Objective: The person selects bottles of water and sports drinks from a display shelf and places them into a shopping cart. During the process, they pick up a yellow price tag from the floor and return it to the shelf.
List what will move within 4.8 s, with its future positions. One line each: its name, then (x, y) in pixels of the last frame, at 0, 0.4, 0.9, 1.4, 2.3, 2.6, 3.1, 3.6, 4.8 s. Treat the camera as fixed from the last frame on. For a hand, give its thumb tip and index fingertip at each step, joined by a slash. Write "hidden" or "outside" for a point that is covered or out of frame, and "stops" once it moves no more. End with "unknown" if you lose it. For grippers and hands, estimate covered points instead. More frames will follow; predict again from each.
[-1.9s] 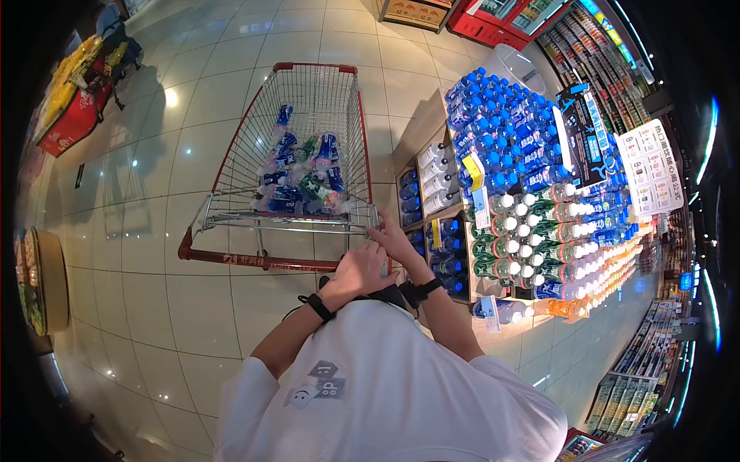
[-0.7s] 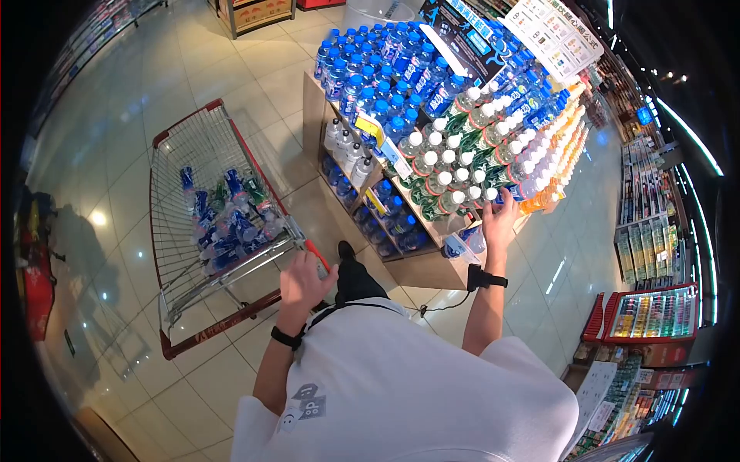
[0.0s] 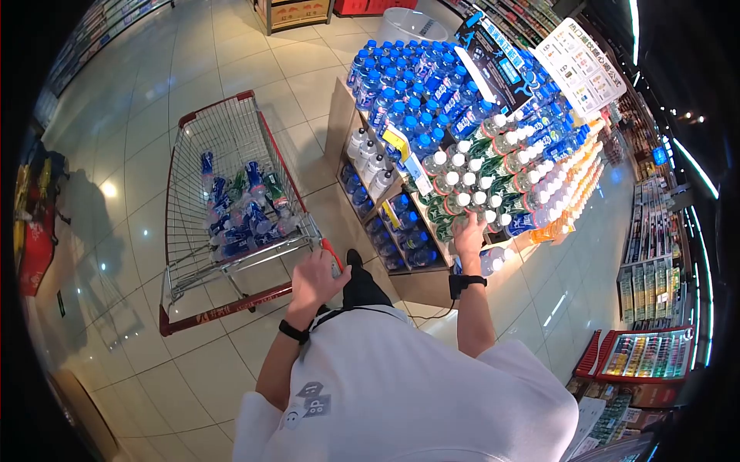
green-label water bottle: (457, 226) (448, 236) (394, 231) (307, 191) (266, 215) (266, 215) (266, 215) (266, 215) hidden
left hand: (348, 270)/(328, 260) (346, 261)/(326, 252) (342, 254)/(324, 243) (346, 260)/(324, 243) (346, 269)/(333, 261) (346, 267)/(333, 258) (345, 260)/(324, 253) (343, 259)/(324, 248) (344, 260)/(322, 245)
right hand: (458, 225)/(469, 214) (445, 234)/(456, 225) (398, 220)/(412, 215) (325, 197)/(339, 184) (310, 233)/(316, 218) (317, 227)/(321, 223) (382, 244)/(385, 240) (471, 238)/(472, 237) (452, 206)/(463, 193)

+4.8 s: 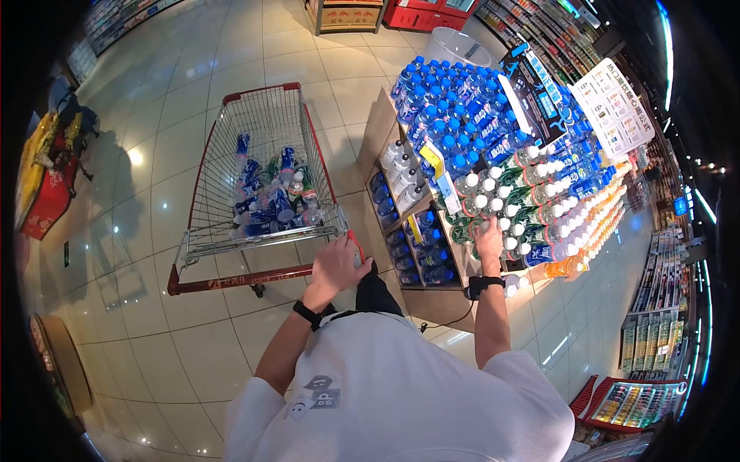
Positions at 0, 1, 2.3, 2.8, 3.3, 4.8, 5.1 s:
red-trimmed wire shopping cart: (262, 182) (257, 185) (256, 185) (256, 184) (259, 183) (277, 182) (269, 182)
green-label water bottle: (475, 230) (430, 276) (335, 218) (314, 217) stops
green-label water bottle: (503, 246) (503, 246) (503, 246) (503, 246) (503, 246) (498, 248) (488, 252)
right hand: (477, 227)/(489, 217) (432, 266)/(444, 262) (335, 226)/(348, 213) (340, 223)/(345, 214) (351, 225)/(355, 222) (490, 247)/(501, 241) (482, 254)/(494, 248)

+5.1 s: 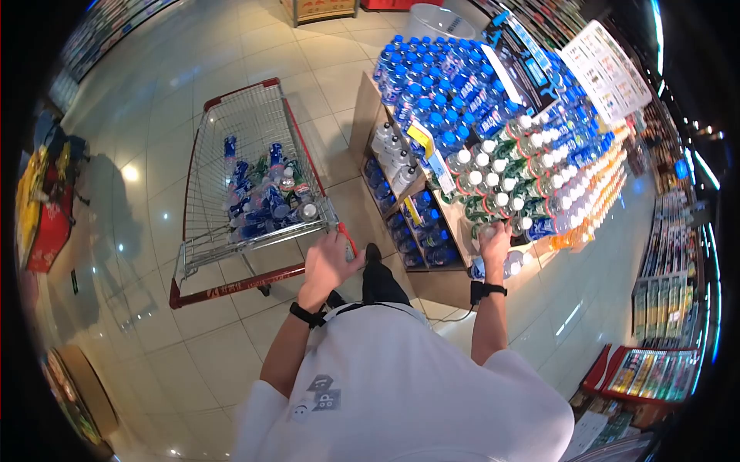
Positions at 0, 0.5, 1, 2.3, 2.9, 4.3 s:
red-trimmed wire shopping cart: (251, 185) (239, 189) (237, 197) (255, 186) (282, 175) (281, 164)
green-label water bottle: (486, 232) (419, 229) (300, 199) hidden hidden hidden
green-label water bottle: (486, 206) (486, 206) (486, 206) (486, 206) (486, 206) (483, 221)
left hand: (360, 253)/(344, 241) (362, 252)/(343, 240) (362, 254)/(342, 243) (364, 255)/(347, 246) (354, 245)/(338, 237) (351, 237)/(339, 243)
right hand: (481, 233)/(493, 225) (438, 219)/(448, 208) (327, 200)/(333, 182) (365, 235)/(365, 227) (478, 237)/(483, 232) (486, 212)/(498, 213)

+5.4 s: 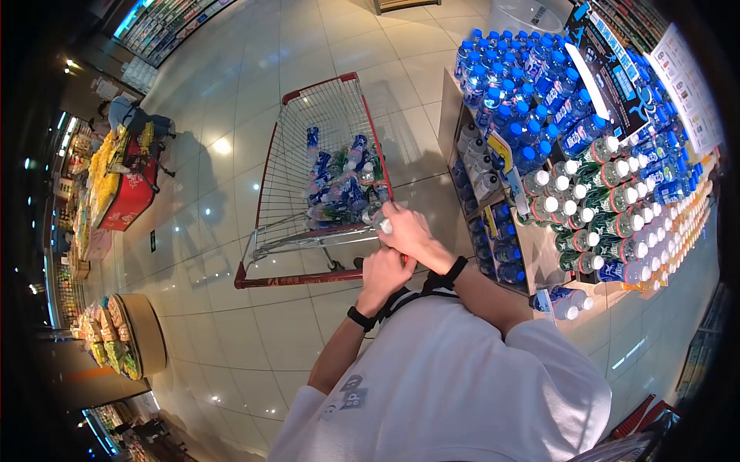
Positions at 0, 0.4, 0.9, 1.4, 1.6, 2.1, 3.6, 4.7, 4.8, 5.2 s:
red-trimmed wire shopping cart: (319, 179) (323, 176) (329, 175) (353, 179) (358, 179) (365, 184) (348, 177) (326, 175) stops
green-label water bottle: (377, 219) (378, 215) (353, 210) hidden hidden hidden hidden hidden hidden hidden
green-label water bottle: (538, 209) (538, 209) (538, 209) (538, 209) (538, 209) (542, 208) (494, 245) (385, 217) (384, 214) (359, 209)
right hand: (380, 230)/(388, 212) (383, 226)/(389, 207) (409, 237)/(409, 225) (475, 234)/(480, 219) (519, 231)/(526, 221) (545, 218)/(556, 197) (503, 239)/(506, 231) (392, 226)/(385, 210) (397, 226)/(386, 207) (397, 232)/(383, 210)

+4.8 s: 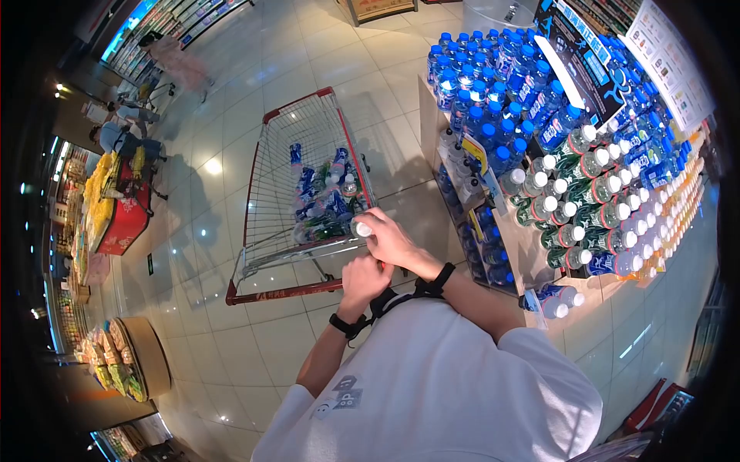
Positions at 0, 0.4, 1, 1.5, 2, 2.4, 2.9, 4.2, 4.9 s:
red-trimmed wire shopping cart: (302, 192) (304, 192) (309, 197) (319, 194) (316, 193) (314, 192) (306, 191) (294, 195) (301, 197)
green-label water bottle: (361, 226) (337, 223) hidden hidden hidden hidden hidden hidden hidden
green-label water bottle: (535, 209) (535, 209) (535, 209) (535, 209) (534, 209) (530, 222) (514, 264) (364, 231) (344, 228)
right hand: (372, 237)/(358, 219) (372, 244)/(357, 222) (443, 229)/(446, 212) (540, 219)/(558, 201) (540, 212)/(544, 194) (529, 228)/(541, 218) (523, 248)/(532, 250) (365, 242)/(365, 225) (383, 246)/(379, 231)

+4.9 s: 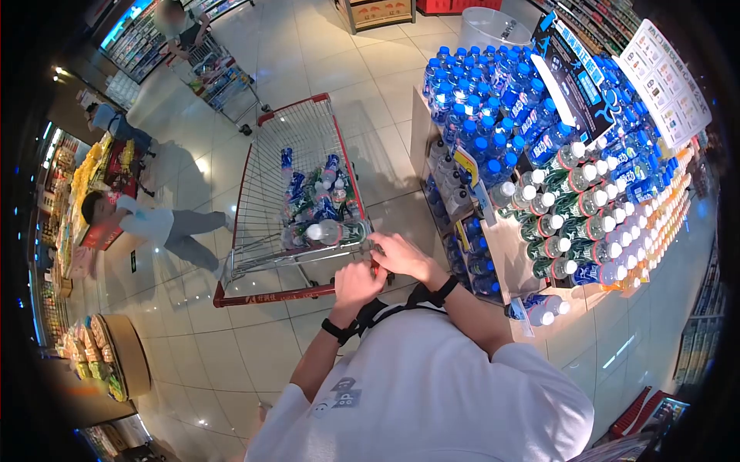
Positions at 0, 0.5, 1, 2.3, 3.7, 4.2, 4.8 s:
green-label water bottle: (499, 195) (499, 195) (499, 195) (505, 212) (404, 205) (344, 240) (348, 233)
right hand: (375, 253)/(371, 238) (414, 240)/(416, 227) (503, 220)/(511, 204) (504, 218)/(508, 209) (415, 212)/(425, 199) (345, 246)/(347, 233) (357, 245)/(351, 226)

